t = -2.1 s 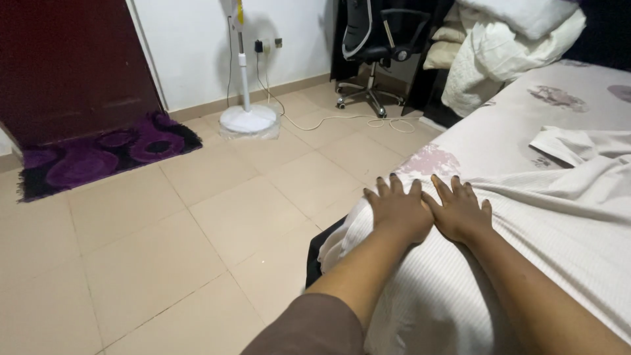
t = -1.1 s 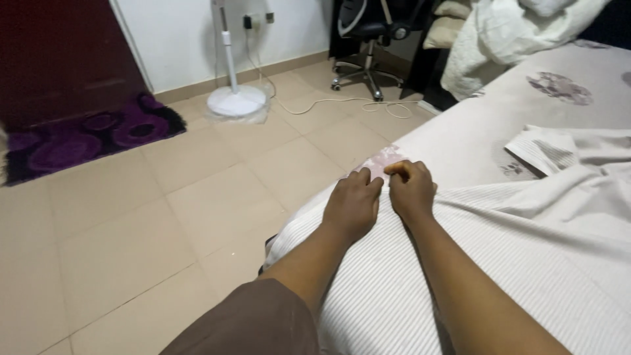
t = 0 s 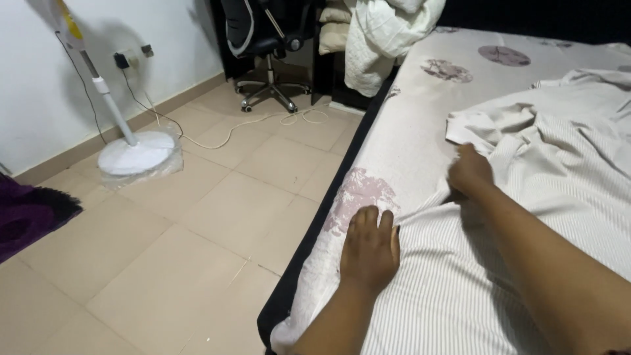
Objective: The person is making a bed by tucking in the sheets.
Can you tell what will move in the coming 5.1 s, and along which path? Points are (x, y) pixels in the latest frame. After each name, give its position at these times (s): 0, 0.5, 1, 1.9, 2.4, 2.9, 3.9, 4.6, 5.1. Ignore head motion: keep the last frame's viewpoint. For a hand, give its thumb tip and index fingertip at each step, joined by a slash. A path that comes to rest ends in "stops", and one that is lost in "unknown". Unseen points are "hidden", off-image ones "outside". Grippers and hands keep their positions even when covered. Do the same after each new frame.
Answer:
white striped bed sheet: (527, 202) (518, 174) (520, 182) (511, 205) (486, 215) (558, 269) outside outside outside
left hand: (397, 232)/(389, 215) (415, 245)/(413, 218) (411, 244)/(416, 235) (389, 258)/(393, 244) (385, 251)/(386, 241) (439, 273)/(429, 251) outside outside outside
right hand: (455, 165)/(466, 150) (406, 112)/(397, 112) (402, 141)/(396, 145) (382, 170)/(384, 156) (391, 185)/(387, 167) (431, 233)/(437, 205) outside outside outside

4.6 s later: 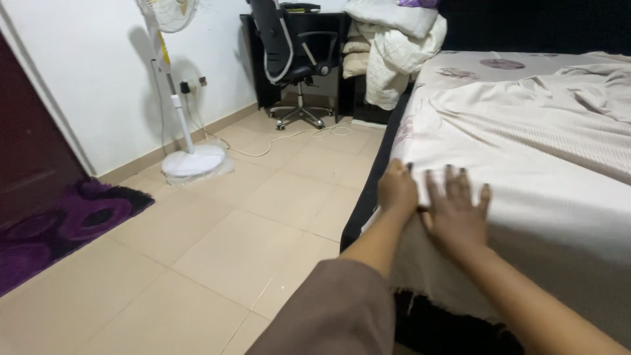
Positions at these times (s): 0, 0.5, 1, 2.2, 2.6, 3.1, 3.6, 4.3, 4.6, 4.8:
white striped bed sheet: (527, 168) (510, 178) (481, 185) (459, 191) (449, 189) (444, 170) (434, 169) (428, 157) (454, 173) (466, 171)
left hand: (406, 166)/(404, 169) (369, 195)/(369, 204) (366, 241)/(365, 231) (357, 263)/(358, 253) (366, 245)/(363, 247) (353, 205)/(356, 199) (349, 198)/(353, 183) (349, 191)/(349, 196) (346, 187)/(348, 192) (343, 180)/(343, 182)
right hand: (424, 211)/(429, 171) (372, 235)/(371, 211) (371, 261)/(375, 229) (383, 273)/(388, 281) (364, 285)/(370, 257) (370, 180)/(364, 163) (373, 174)/(366, 175) (365, 135)/(372, 130) (412, 139)/(420, 139) (462, 153)/(474, 155)

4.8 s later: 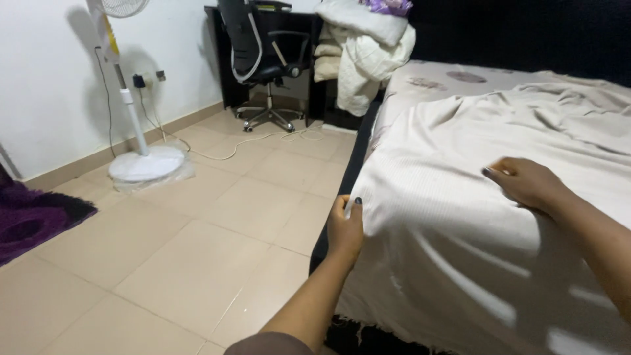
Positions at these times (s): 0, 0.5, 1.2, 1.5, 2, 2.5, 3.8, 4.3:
white striped bed sheet: (498, 192) (519, 195) (507, 193) (490, 187) (471, 175) (503, 177) (549, 201) (525, 212)
left hand: (359, 200)/(357, 202) (368, 202)/(357, 201) (375, 193)/(371, 203) (377, 192)/(374, 205) (403, 155)/(393, 171) (399, 157)/(387, 147) (482, 193)/(463, 182) (422, 250)/(426, 202)
right hand: (485, 171)/(493, 171) (542, 198)/(546, 198) (546, 180)/(545, 185) (483, 169)/(491, 165) (497, 160)/(504, 160) (508, 162)/(514, 165) (628, 203)/outside (617, 252)/(620, 232)

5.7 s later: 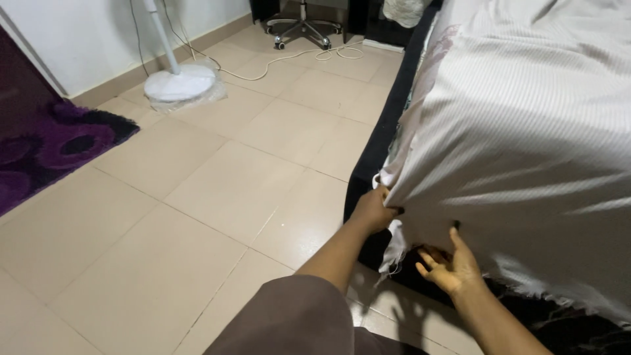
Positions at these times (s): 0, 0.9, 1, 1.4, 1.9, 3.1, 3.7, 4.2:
white striped bed sheet: (523, 138) (493, 128) (487, 129) (474, 127) (480, 132) (474, 140) (480, 151) (477, 152)
left hand: (400, 210)/(393, 194) (397, 184)/(380, 161) (395, 183)/(387, 166) (389, 180)/(378, 173) (384, 186)/(372, 168) (387, 161)/(392, 174) (399, 173)/(403, 178) (399, 180)/(404, 184)
right hand: (450, 226)/(431, 244) (438, 236)/(446, 243) (429, 225)/(440, 220) (388, 226)/(394, 199) (383, 210)/(400, 211) (383, 221)/(391, 216) (378, 214)/(392, 223) (386, 232)/(394, 216)

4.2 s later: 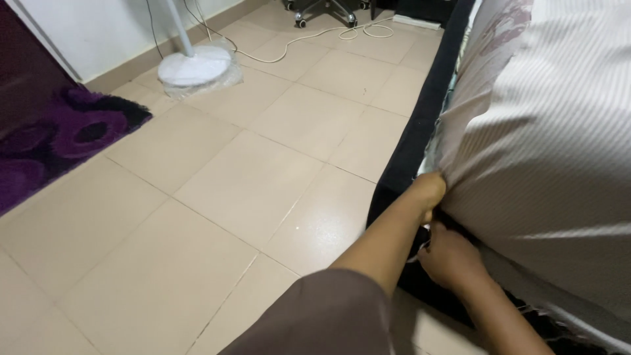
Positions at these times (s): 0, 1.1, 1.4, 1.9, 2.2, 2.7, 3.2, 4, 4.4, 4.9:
white striped bed sheet: (547, 153) (544, 139) (562, 139) (629, 150) outside (610, 158) (587, 157) (562, 163) (572, 158) (592, 164)
left hand: (438, 183)/(443, 186) (429, 155)/(429, 165) (428, 175)/(427, 170) (432, 233)/(404, 196) (430, 234)/(404, 200) (397, 191)/(390, 172) (409, 201)/(404, 173) (415, 210)/(396, 177) (422, 216)/(401, 177) (422, 219)/(400, 184)
right hand: (423, 250)/(432, 229) (403, 197)/(412, 210) (410, 220)/(419, 227) (469, 298)/(502, 274) (546, 284)/(530, 283) (555, 304)/(558, 299) (507, 294)/(506, 294) (511, 301)/(536, 318) (518, 302)/(562, 337) (532, 324)/(580, 317)

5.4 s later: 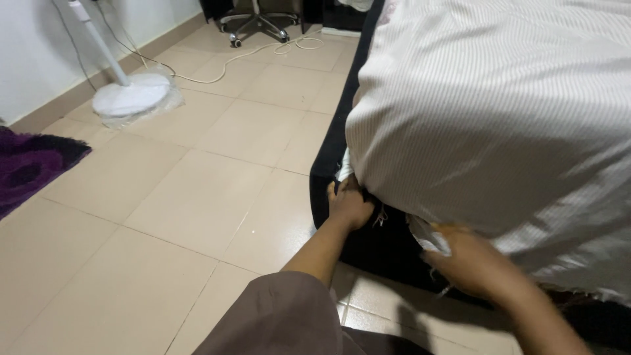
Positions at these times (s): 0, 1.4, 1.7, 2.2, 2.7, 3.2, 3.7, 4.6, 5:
white striped bed sheet: (498, 128) (451, 111) (452, 110) (446, 112) (442, 117) (453, 126) (477, 121) (541, 127) (527, 128)
left hand: (372, 200)/(354, 174) (359, 190)/(359, 169) (358, 185)/(356, 168) (363, 190)/(366, 182) (367, 194)/(364, 193) (371, 191)/(364, 188) (368, 194)/(359, 183) (448, 269)/(453, 234) (459, 253)/(457, 237)
right hand: (426, 253)/(438, 226) (400, 238)/(399, 209) (379, 219)/(385, 192) (367, 202)/(382, 189) (361, 208)/(374, 211) (363, 214)/(376, 219) (366, 245)/(375, 199) (468, 277)/(473, 238) (478, 255)/(486, 245)

